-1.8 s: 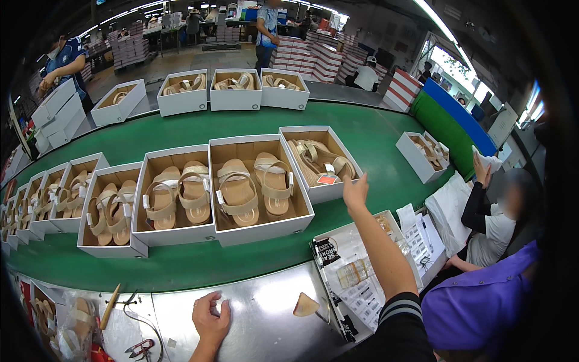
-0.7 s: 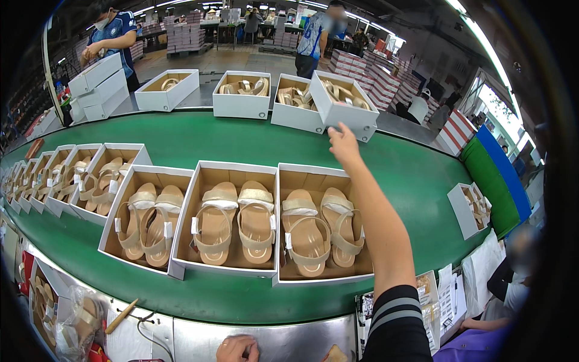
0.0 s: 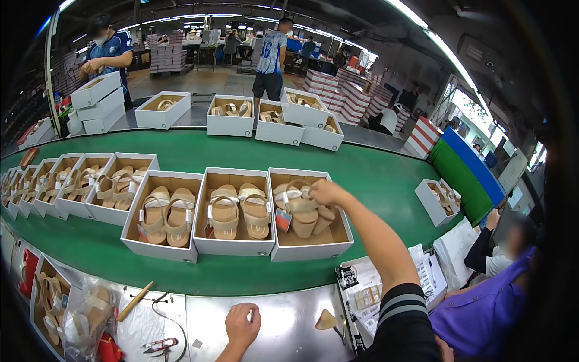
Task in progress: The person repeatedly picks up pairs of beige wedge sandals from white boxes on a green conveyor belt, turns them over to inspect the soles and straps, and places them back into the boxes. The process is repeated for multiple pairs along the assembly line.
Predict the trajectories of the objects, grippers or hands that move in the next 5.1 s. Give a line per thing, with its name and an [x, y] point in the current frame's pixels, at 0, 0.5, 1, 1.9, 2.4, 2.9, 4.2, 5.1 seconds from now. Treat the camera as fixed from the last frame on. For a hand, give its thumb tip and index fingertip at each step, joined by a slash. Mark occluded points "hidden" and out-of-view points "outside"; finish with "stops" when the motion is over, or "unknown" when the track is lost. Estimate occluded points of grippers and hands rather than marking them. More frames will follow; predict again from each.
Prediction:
beige wedge sandal with orange tag: [297, 209] [263, 319] [243, 354] [240, 343] [247, 347] [247, 347] [231, 331] [250, 360]
beige wedge sandal: [319, 210] [301, 295] [278, 342] [282, 338] [290, 336] [308, 340] [323, 344] [306, 353]
left hand: [256, 311]/[255, 309] [243, 345]/[228, 321] outside/[211, 350] outside/[203, 344] outside/[257, 348] outside/[267, 332] [234, 338]/[202, 316] [247, 359]/[250, 334]
right hand: [311, 196]/[311, 196] [296, 324]/[294, 308] outside/[288, 348] outside/[289, 347] [324, 348]/[321, 330] outside/[333, 343] [329, 342]/[299, 345] [342, 354]/[311, 346]

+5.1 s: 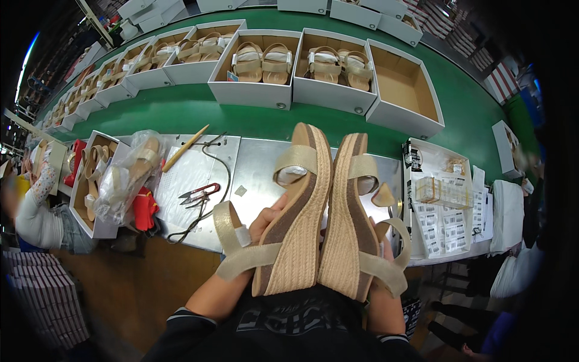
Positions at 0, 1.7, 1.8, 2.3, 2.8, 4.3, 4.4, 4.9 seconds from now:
beige wedge sandal with orange tag: [289, 217] [312, 146] [312, 149] [304, 198] [290, 205] [275, 228] [275, 228] [277, 222]
beige wedge sandal: [353, 220] [369, 158] [370, 162] [378, 205] [364, 220] [349, 237] [349, 238] [343, 239]
left hand: [287, 203]/[299, 183] [283, 182]/[309, 169] [284, 186]/[310, 172] [270, 198]/[300, 183] [283, 208]/[283, 170] [285, 210]/[332, 225] [284, 211]/[332, 225] [270, 213]/[315, 224]
right hand: [391, 234]/[359, 215] [383, 199]/[364, 179] [382, 203]/[364, 183] [398, 215]/[359, 196] [353, 233]/[381, 200] [346, 223]/[310, 235] [349, 225]/[311, 234] [338, 217]/[306, 228]

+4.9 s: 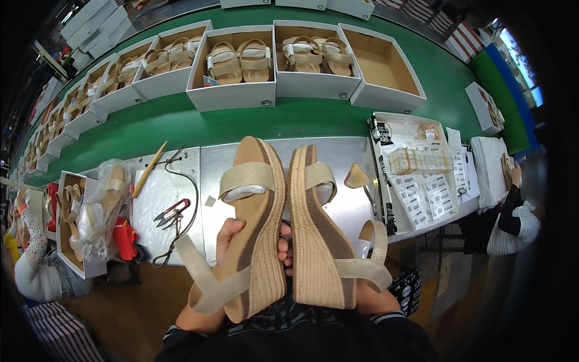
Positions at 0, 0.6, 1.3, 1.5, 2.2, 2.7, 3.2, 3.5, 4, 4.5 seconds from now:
beige wedge sandal with orange tag: [248, 230] [239, 201] stops
beige wedge sandal: [320, 232] [314, 259] [309, 273] [311, 275] [308, 273] [310, 275] [313, 277] [316, 277] stops
tan crepe rubber eraser: [356, 176] [356, 176] [356, 176] [356, 176] [359, 196] [357, 278] [356, 273] [357, 265] [361, 262] [362, 268]
left hand: [238, 222]/[287, 224] [264, 205]/[243, 140] [306, 212]/[286, 178] [307, 213]/[282, 180] [303, 208]/[279, 180] [305, 211]/[276, 182] [312, 215]/[282, 186] [317, 215]/[285, 184] [323, 216]/[291, 181] [325, 219]/[291, 183]
right hand: [312, 210]/[280, 228] [307, 250]/[275, 259] [326, 274]/[320, 264] [321, 258]/[323, 260] [348, 199]/[359, 182] [338, 278]/[344, 267] [336, 276]/[342, 269] [338, 274]/[349, 272] [339, 271]/[354, 270] [338, 273]/[353, 273]

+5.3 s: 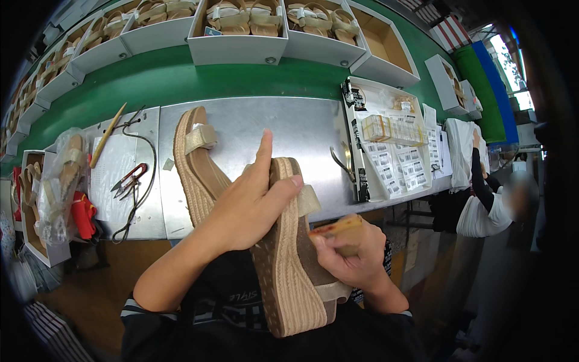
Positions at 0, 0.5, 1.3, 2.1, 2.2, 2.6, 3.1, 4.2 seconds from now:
beige wedge sandal: [292, 250] [288, 249] [289, 244] [296, 243] [298, 244] [299, 244] [298, 244] [310, 139]
tan crepe rubber eraser: [338, 232] [321, 180] [323, 175] [355, 230] [351, 222] [359, 228] [358, 232] hidden
left hand: [295, 179]/[259, 141] [283, 177]/[253, 142] [286, 195]/[254, 135] [312, 184]/[279, 132] [314, 185]/[281, 134] [317, 188]/[284, 137] [318, 190]/[283, 137] [202, 163]/[169, 131]
right hand: [315, 238]/[331, 234] [311, 180]/[323, 161] [328, 173]/[334, 164] [325, 235]/[332, 223] [322, 231]/[331, 219] [326, 228]/[335, 216] [334, 234]/[338, 222] [312, 161]/[318, 147]

